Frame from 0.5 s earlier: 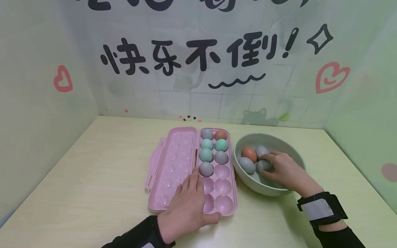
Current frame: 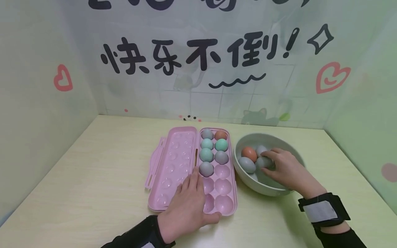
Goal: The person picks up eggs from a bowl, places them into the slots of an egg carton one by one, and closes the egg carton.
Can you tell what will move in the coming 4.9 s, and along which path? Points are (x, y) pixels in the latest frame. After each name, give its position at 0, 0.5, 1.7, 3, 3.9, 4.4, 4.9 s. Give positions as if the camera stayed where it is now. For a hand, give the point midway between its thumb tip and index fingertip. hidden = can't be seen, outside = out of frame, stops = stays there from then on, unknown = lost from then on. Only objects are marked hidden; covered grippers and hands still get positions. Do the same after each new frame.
gray egg: (264, 163) (263, 159) (250, 155) (229, 154) (221, 168) stops
right hand: (256, 162) (255, 159) (243, 158) (220, 152) (218, 166) (219, 167) (216, 170)

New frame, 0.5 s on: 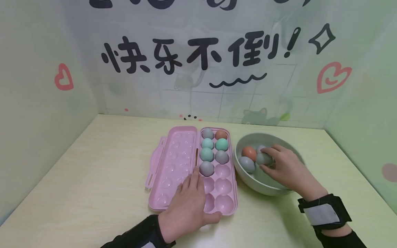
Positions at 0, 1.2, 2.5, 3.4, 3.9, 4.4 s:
gray egg: (264, 159) (251, 155) (229, 153) (222, 168) stops
right hand: (255, 158) (244, 157) (221, 152) (218, 166) (219, 167) (216, 170)

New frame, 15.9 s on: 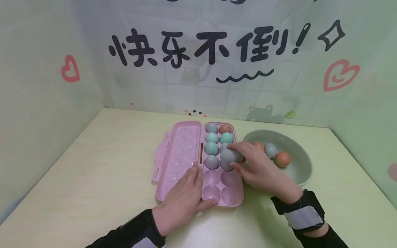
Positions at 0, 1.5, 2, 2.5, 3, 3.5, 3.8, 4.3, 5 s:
gray egg: (230, 158) (214, 172) (207, 177) stops
right hand: (224, 156) (210, 169) (206, 175) (204, 175) (205, 175) (209, 169) (230, 156) (262, 155) (255, 155)

